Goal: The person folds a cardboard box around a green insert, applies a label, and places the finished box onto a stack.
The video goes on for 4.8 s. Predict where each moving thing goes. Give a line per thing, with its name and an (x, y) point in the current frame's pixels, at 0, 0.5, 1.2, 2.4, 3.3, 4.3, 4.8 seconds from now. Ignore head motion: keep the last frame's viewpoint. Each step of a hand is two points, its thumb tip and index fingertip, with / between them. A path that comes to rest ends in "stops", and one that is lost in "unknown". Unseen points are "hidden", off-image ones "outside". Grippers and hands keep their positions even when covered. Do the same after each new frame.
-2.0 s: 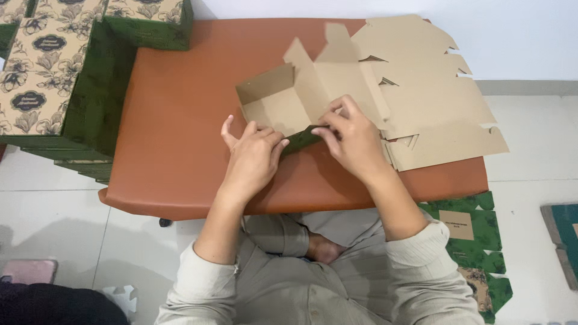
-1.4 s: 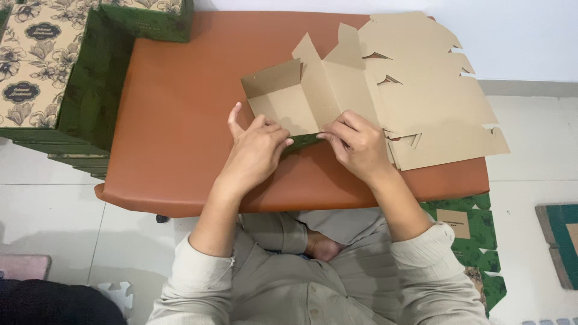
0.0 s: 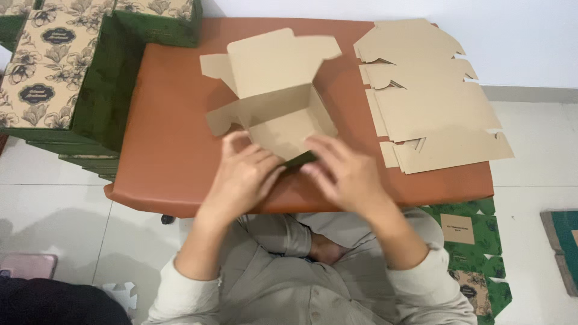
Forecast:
green floral cardboard box: (282, 122) (294, 121) (287, 120) stops
left hand: (282, 167)/(280, 165) (266, 152)/(277, 154) (256, 163)/(257, 161) (266, 159)/(261, 157) (268, 159)/(261, 156) (275, 160)/(276, 159) (291, 175)/(282, 155)
right hand: (306, 169)/(303, 145) (324, 141)/(324, 140) (302, 162)/(303, 160) (297, 166)/(298, 166) (299, 166)/(298, 164) (297, 169)/(300, 166) (299, 171)/(296, 160)

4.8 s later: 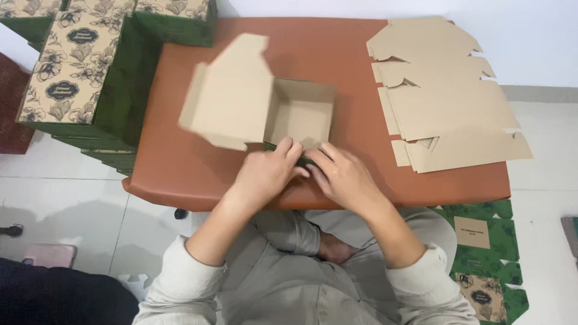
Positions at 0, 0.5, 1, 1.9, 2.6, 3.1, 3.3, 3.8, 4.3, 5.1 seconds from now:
green floral cardboard box: (296, 116) (307, 139) (306, 149) (298, 143) (301, 153) (304, 153) (305, 145) (306, 140) (306, 141) (307, 145)
left hand: (302, 173)/(293, 152) (278, 153)/(273, 155) (222, 57)/(215, 35) (257, 120)/(259, 56) (257, 165)/(265, 110) (262, 176)/(271, 145) (261, 170)/(275, 150) (278, 172)/(279, 151) (274, 172)/(283, 166) (278, 174)/(283, 170)
right hand: (310, 168)/(307, 157) (382, 54)/(393, 45) (371, 70)/(369, 68) (364, 108)/(381, 54) (339, 154)/(336, 128) (336, 180)/(340, 151) (332, 179)/(333, 157) (335, 169)/(338, 146) (338, 170)/(334, 156) (336, 176)/(332, 167)

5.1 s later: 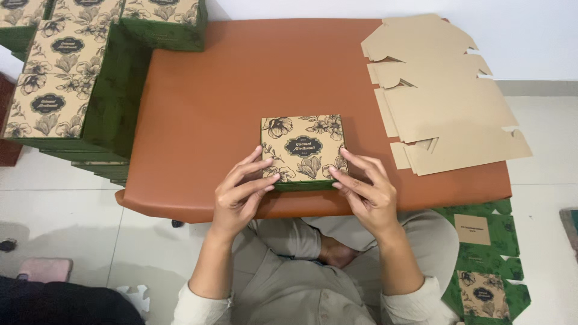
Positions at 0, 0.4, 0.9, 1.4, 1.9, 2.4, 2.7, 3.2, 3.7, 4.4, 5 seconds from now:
green floral cardboard box: (303, 152) (304, 153) (301, 145) (217, 102) (157, 55) (151, 53) stops
left hand: (275, 182)/(280, 178) (275, 182)/(279, 177) (266, 178)/(257, 154) (190, 161)/(142, 126) (172, 152)/(133, 130) (170, 153)/(140, 132) (169, 154)/(152, 137) (196, 153)/(195, 143) (328, 194)/(335, 160) (330, 193)/(334, 160) (330, 196)/(331, 166)
right hand: (334, 182)/(330, 173) (335, 182)/(332, 173) (333, 186)/(335, 164) (251, 128)/(246, 114) (191, 83)/(183, 64) (186, 89)/(174, 57) (229, 116)/(230, 92) (434, 178)/(434, 154) (429, 166)/(423, 150) (413, 168)/(418, 146) (406, 170)/(415, 142)

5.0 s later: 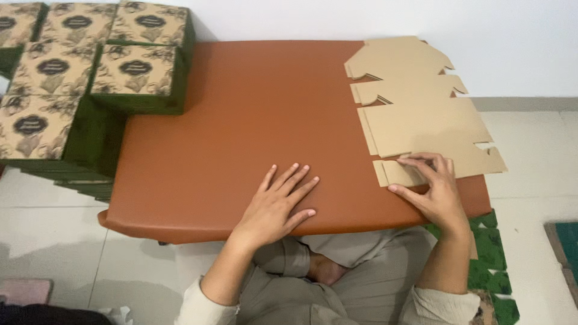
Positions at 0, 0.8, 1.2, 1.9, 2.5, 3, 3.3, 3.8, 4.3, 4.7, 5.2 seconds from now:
green floral cardboard box: (153, 25) (153, 25) (153, 25) (153, 25) (153, 25) (153, 25) (153, 25) (152, 18) (151, 19) (149, 18) (148, 11)
die-cut cardboard box blank: (420, 110) (421, 110) (420, 109) (350, 121) (298, 144) (296, 150) stops
left hand: (315, 214)/(316, 183) (313, 212)/(316, 181) (312, 210)/(314, 180) (303, 196)/(278, 144) (248, 208)/(266, 197) (180, 140)/(134, 93) (179, 125)/(135, 82) (170, 117)/(140, 85) (172, 118)/(141, 88) (175, 119)/(141, 84) (179, 124)/(140, 83)
right hand: (389, 187)/(398, 159) (397, 173)/(396, 157) (420, 162)/(420, 147) (339, 189)/(325, 179) (306, 222)/(298, 192) (265, 146)/(256, 110) (190, 60)/(179, 37) (185, 57)/(176, 14) (185, 66)/(182, 31) (186, 58)/(186, 33) (186, 51)/(186, 44)

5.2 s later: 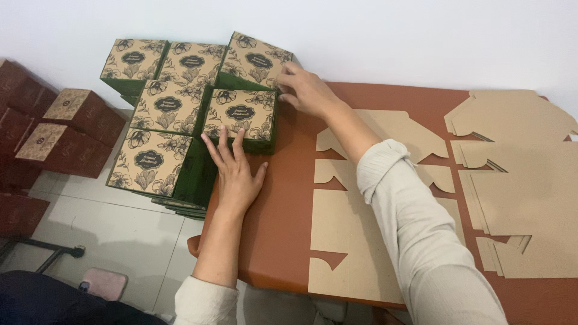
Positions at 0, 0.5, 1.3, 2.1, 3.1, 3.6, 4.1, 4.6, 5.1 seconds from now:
green floral cardboard box: (240, 118) (242, 118) (288, 122) (281, 122) stops
green floral cardboard box: (257, 63) (286, 73) (300, 74) (290, 75) (303, 94) stops
die-cut cardboard box blank: (376, 208) (376, 208) (376, 208) (376, 208) (385, 207) (382, 214) (383, 207) (382, 193) (384, 197)
left hand: (267, 168)/(243, 131) (266, 166)/(243, 131) (294, 174)/(297, 137) (295, 170)/(291, 134) (347, 317)/(367, 279) (342, 303)/(358, 294) (350, 296)/(360, 289) (345, 254)/(343, 237) (377, 305)/(377, 274)
right hand: (283, 98)/(285, 93) (313, 98)/(316, 93) (332, 105)/(318, 82) (328, 106)/(309, 90) outside/(413, 275) (431, 321)/(420, 296) (432, 313)/(421, 293) (425, 264)/(427, 249) (379, 292)/(375, 272)

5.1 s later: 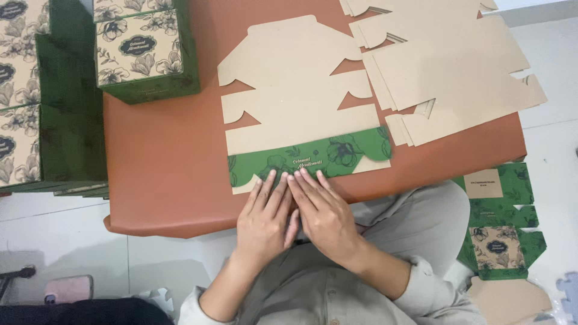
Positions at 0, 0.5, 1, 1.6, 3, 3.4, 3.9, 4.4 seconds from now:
die-cut cardboard box blank: (298, 108) (298, 106) (300, 118) (313, 142) (311, 123) (310, 122) (307, 122) (289, 136)
left hand: (299, 210)/(294, 183) (274, 205)/(282, 183) (285, 223)/(281, 189) (248, 206)/(259, 205) (291, 164)/(283, 132) (283, 166)/(279, 134) (270, 175)/(258, 137) (253, 209)/(242, 195)
right hand: (297, 198)/(288, 181) (356, 189)/(345, 168) (324, 221)/(317, 174) (376, 208)/(362, 200) (299, 161)/(297, 132) (368, 156)/(357, 126) (337, 148)/(336, 108) (337, 132)/(335, 122)

